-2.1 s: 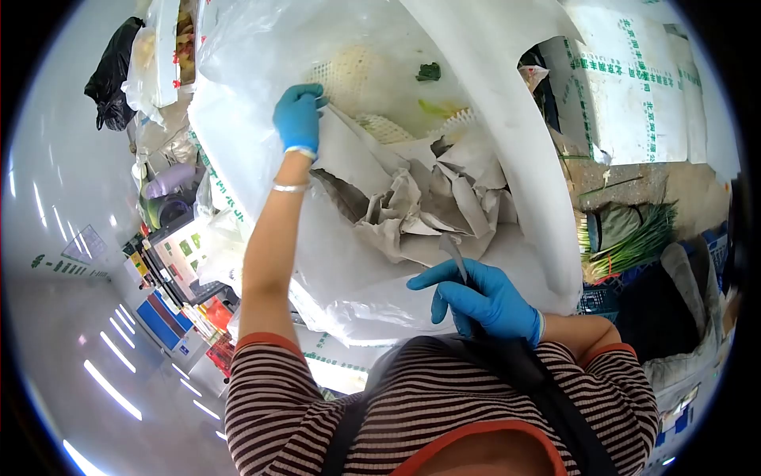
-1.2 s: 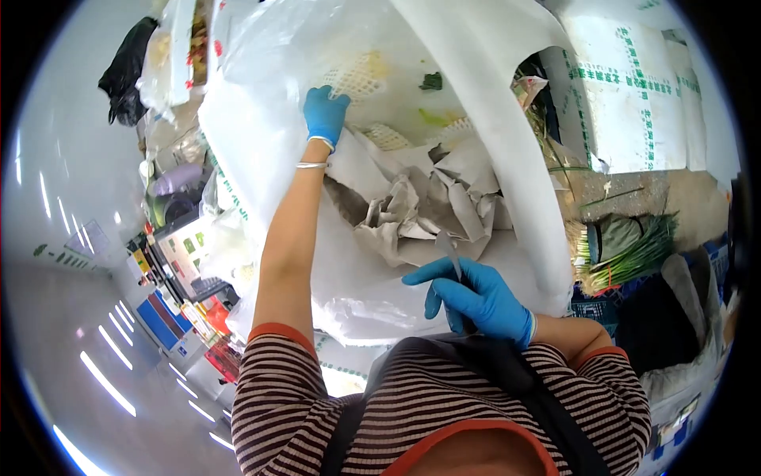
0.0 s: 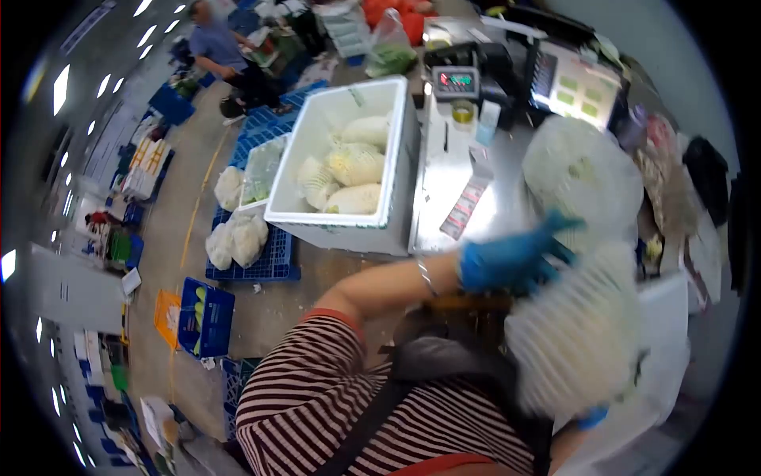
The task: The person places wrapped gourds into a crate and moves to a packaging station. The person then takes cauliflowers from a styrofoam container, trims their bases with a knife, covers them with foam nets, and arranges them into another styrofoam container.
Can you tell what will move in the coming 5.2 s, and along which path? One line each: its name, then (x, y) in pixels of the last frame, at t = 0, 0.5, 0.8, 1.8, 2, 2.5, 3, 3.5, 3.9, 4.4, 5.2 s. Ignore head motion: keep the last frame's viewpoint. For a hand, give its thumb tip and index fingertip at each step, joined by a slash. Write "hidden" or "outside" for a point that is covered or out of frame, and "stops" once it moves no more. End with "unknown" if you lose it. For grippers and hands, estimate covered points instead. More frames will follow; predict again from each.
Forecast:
curved knife with wooden handle: (536, 423) (509, 402) (483, 380) (495, 323) (481, 322) (529, 287) (441, 349) (435, 312) (430, 285) (424, 255) hidden
cauliflower in white foam net: (577, 333) (456, 313) (449, 313) (448, 300) (447, 300) (439, 311) (429, 311) (425, 303) (374, 272) (289, 129) hidden
dark green leaf: hidden (501, 356) (464, 366) hidden hidden hidden hidden hidden hidden hidden hidden
left hand: (558, 234)/(578, 246) (433, 280)/(457, 283) (429, 284)/(454, 274) (445, 238)/(468, 247) (469, 253)/(494, 253) (466, 277)/(468, 266) (455, 273)/(449, 268) (418, 265)/(436, 241) (341, 258)/(360, 255) (275, 129)/(275, 125) (512, 92)/(515, 75)
right hand: (607, 364)/(625, 346) (471, 363)/(478, 328) (468, 374)/(465, 359) (473, 328)/(474, 312) (469, 317)/(474, 304) (510, 293)/(522, 290) (450, 338)/(450, 337) (497, 311)/(491, 296) (411, 257)/(417, 239) (432, 228)/(429, 222) (530, 332)/(524, 315)

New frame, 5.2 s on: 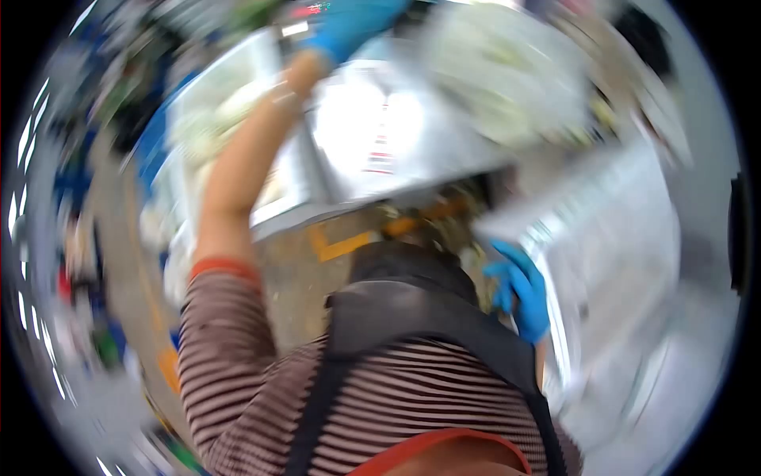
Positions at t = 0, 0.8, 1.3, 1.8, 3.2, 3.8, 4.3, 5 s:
curved knife with wooden handle: hidden (630, 343) (635, 345) (624, 339) (616, 321) (633, 323) (614, 312) (617, 324)
cauliflower in white foam net: hidden hidden (571, 283) (648, 266) (592, 292) (586, 298) (576, 306) (575, 305)
left hand: outside (582, 278)/(580, 270) (566, 283)/(565, 276) (631, 269)/(638, 274) (600, 270)/(599, 250) (608, 289)/(605, 276) (606, 297)/(598, 286) (602, 290)/(593, 282)
right hand: (514, 272)/(500, 252) (633, 342)/(631, 319) (637, 347)/(637, 322) (639, 330)/(634, 315) (611, 315)/(623, 303) (623, 316)/(627, 306) (617, 315)/(615, 311) (601, 345)/(594, 347)

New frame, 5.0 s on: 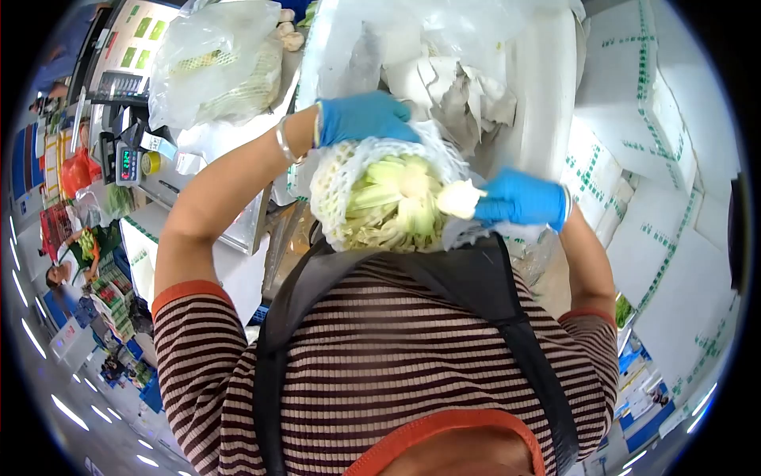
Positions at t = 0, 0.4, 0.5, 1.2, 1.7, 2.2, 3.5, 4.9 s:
curved knife with wooden handle: (492, 151) (519, 146) (492, 194) hidden hidden hidden (550, 146) (557, 139)
cauliflower in white foam net: (390, 194) (382, 170) (403, 135) (170, 215) (139, 266) (143, 249) hidden hidden
crumpled packing paper: (449, 93) hidden hidden hidden hidden hidden (437, 101) (466, 40)
left hand: (412, 142)/(406, 138) (361, 98)/(367, 94) (346, 81)/(346, 67) (175, 314)/(166, 300) (179, 317)/(172, 311) (175, 325)/(167, 320) (442, 86)/(449, 49) (424, 115)/(455, 103)
right hand: (479, 205)/(478, 210) (527, 115)/(488, 115) (507, 120)/(465, 125) (168, 226)/(167, 201) (134, 261)/(126, 260) (143, 258)/(137, 255) (551, 120)/(536, 106) (563, 108)/(547, 92)

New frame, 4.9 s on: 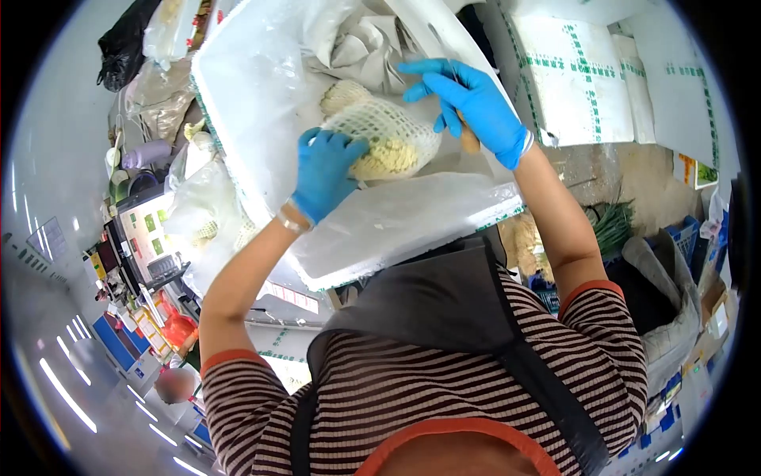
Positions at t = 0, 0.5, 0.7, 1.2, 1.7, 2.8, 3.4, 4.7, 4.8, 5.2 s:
curved knife with wooden handle: (460, 109) hidden hidden hidden hidden (425, 180) hidden (273, 390) (275, 388) (271, 397)
cauliflower in white foam net: (380, 140) (327, 115) (350, 117) (361, 244) (349, 270) (355, 264) (293, 278) (281, 385) (282, 383) (274, 398)
left hand: (354, 178)/(365, 150) (309, 233)/(299, 230) (306, 285)/(286, 290) (326, 334)/(317, 319) (296, 294)/(270, 233) (286, 249)/(290, 217) (249, 363)/(229, 348) (291, 396)/(288, 399) (291, 394)/(288, 397) (293, 392)/(290, 393)
right hand: (431, 76)/(411, 72) (414, 105)/(379, 97) (427, 99)/(387, 79) (380, 210)/(349, 181) (364, 252)/(330, 207) (400, 171)/(392, 195) (289, 232)/(297, 223) (274, 388)/(271, 395) (274, 385)/(272, 392) (278, 397)/(264, 397)

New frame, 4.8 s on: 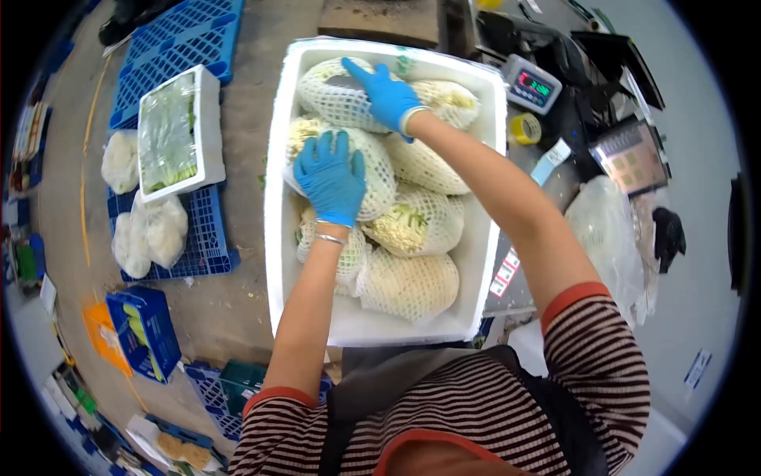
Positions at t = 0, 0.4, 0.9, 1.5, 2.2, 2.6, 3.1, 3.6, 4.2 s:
curved knife with wooden handle: (363, 86) (433, 137) (581, 401) (573, 419) (568, 413) hidden hidden hidden (571, 417)
cauliflower in white foam net: (342, 93) (366, 97) (389, 114) stops
cauliflower in white foam net: hidden hidden hidden (576, 368) (594, 404) (595, 418) (585, 408) (578, 411) (579, 401)
left hand: (356, 153)/(345, 133) (356, 158)/(345, 135) (596, 376)/(602, 368) (560, 372)/(558, 370) (593, 387)/(593, 394) (590, 423)/(609, 393) (579, 407)/(596, 407) (599, 408)/(600, 405) (597, 381)/(592, 375)
right hand: (379, 95)/(347, 62) (427, 165)/(438, 108) (585, 391)/(586, 379) (581, 415)/(583, 407) (574, 411)/(573, 404) (582, 422)/(588, 412) (581, 411)/(580, 397) (578, 412)/(577, 395) (579, 412)/(574, 408)

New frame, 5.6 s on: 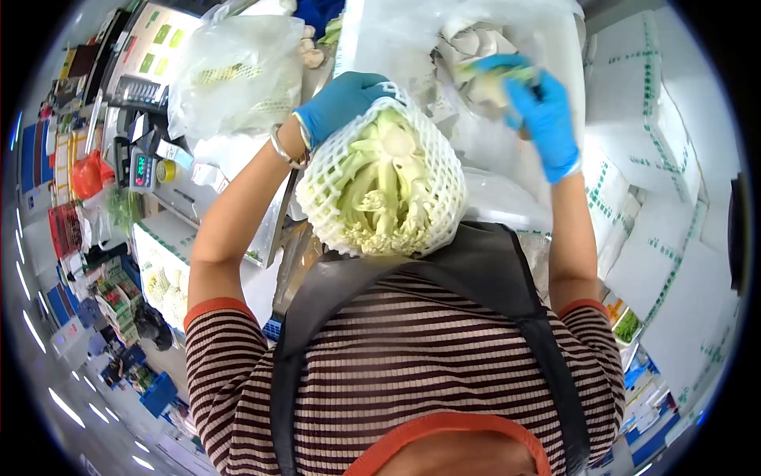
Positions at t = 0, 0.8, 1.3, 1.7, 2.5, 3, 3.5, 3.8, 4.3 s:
curved knife with wooden handle: (533, 93) (398, 88) (234, 265) (196, 325) (204, 335) (213, 322) (208, 324) (196, 295) (587, 245)
cauliflower in white foam net: (383, 178) (293, 27) (178, 245) (189, 327) (209, 350) (218, 334) (220, 336) (207, 341) hidden
cauliflower in white foam net: hidden (169, 383) (198, 338) (185, 328) (204, 311) (204, 311) (204, 311) (204, 311) hidden
left hand: (389, 94)/(395, 97) (219, 327)/(207, 301) (193, 337)/(201, 326) (183, 317)/(185, 308) (186, 353)/(186, 347) (204, 333)/(202, 330) (205, 330)/(206, 327) (177, 332)/(177, 326) (234, 270)/(242, 266)
right hand: (492, 99)/(493, 64) (379, 77)/(355, 51) (201, 249)/(195, 235) (187, 325)/(185, 310) (211, 347)/(198, 331) (217, 337)/(217, 320) (211, 338)/(205, 319) (194, 310)/(197, 291) (596, 225)/(580, 219)

